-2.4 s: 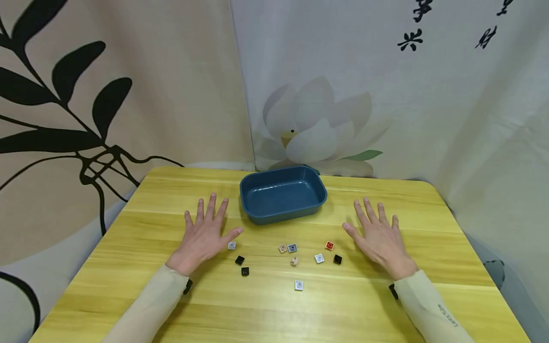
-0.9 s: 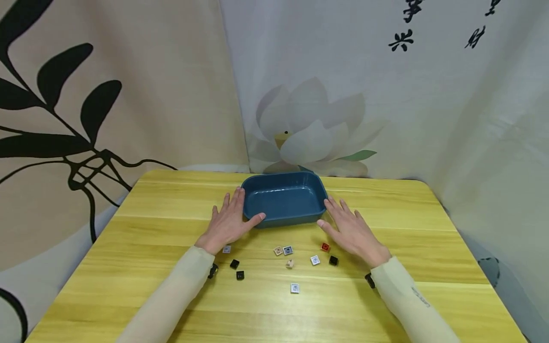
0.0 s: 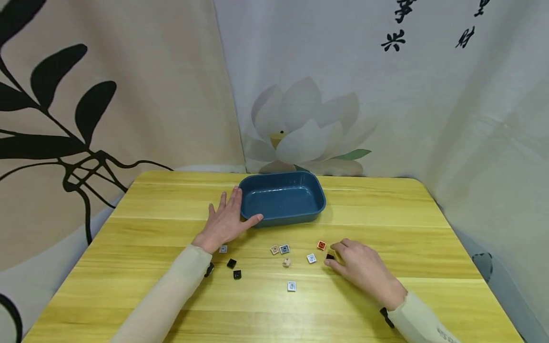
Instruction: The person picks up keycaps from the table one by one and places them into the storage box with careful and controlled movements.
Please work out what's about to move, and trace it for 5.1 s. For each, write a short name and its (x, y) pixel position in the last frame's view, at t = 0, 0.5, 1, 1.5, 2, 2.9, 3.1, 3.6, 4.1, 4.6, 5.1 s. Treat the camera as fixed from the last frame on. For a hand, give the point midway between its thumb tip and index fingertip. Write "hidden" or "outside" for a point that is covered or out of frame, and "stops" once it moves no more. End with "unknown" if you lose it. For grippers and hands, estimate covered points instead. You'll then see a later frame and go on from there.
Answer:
black keycap: (330, 257) (329, 258) (332, 247) (327, 212) (313, 198) (304, 202) (306, 204) (310, 208) stops
right hand: (324, 255) (323, 262) (324, 248) (320, 214) (305, 200) (294, 202) (295, 199) (311, 205) (316, 232) (312, 247) (317, 252)

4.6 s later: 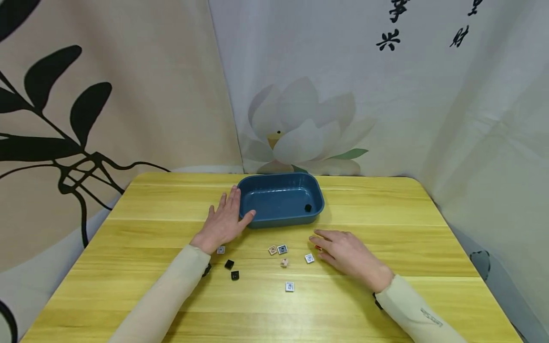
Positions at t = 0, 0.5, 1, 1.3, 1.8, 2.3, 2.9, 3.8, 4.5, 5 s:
red keycap: (319, 248) (321, 243) (322, 238) (318, 226) (307, 211) (303, 203) (295, 204) (297, 197) stops
right hand: (310, 247) (315, 252) (314, 238) (309, 228) (298, 212) (294, 204) (295, 203) (303, 216) (299, 251) (299, 259)

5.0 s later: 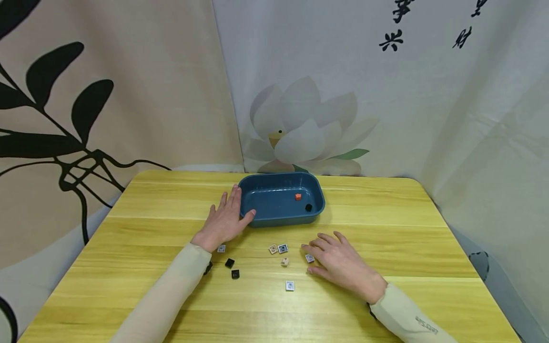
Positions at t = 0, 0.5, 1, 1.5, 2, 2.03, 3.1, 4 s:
pale blue keycap: (310, 258) (310, 255) (311, 251) (304, 217) (296, 202) (296, 201) hidden (294, 206)
right hand: (300, 258) (304, 263) (303, 251) (296, 217) (288, 203) (288, 202) (284, 203) (286, 242)

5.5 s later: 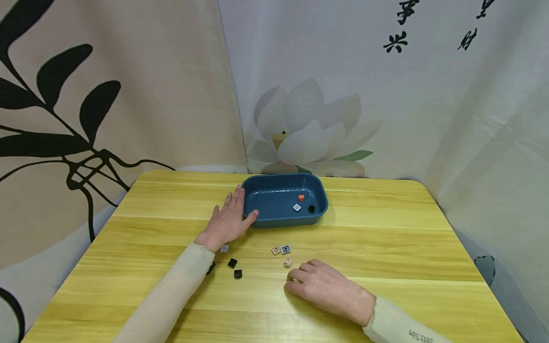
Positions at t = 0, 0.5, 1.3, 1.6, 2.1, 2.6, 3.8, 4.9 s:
pale blue keycap: hidden hidden hidden hidden (299, 230) (304, 207) stops
right hand: (285, 288) (290, 287) (295, 264) (295, 253) (293, 231) (298, 209) (295, 203) (290, 231)

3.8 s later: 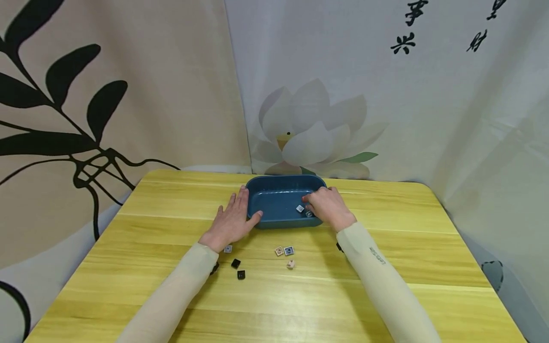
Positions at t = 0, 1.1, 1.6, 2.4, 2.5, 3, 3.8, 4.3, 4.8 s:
pale pink keycap: (291, 264) (291, 264) (291, 264) hidden hidden hidden (304, 250) (309, 223) (310, 203)
right hand: (299, 204) (294, 233) (281, 256) (279, 271) (280, 271) (290, 271) (298, 249) (303, 224) (303, 203)

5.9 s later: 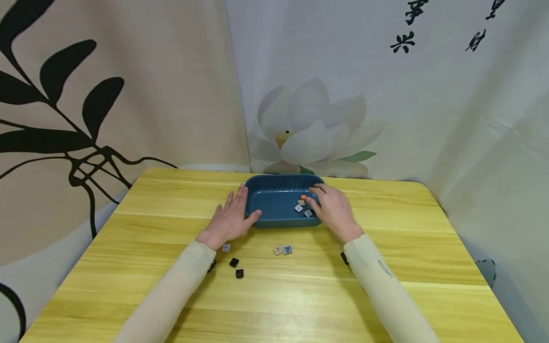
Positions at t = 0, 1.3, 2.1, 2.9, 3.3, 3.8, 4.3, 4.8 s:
left hand: (249, 199) (234, 207) (227, 249) (227, 243) (246, 227) (265, 209) (271, 203) (278, 202)

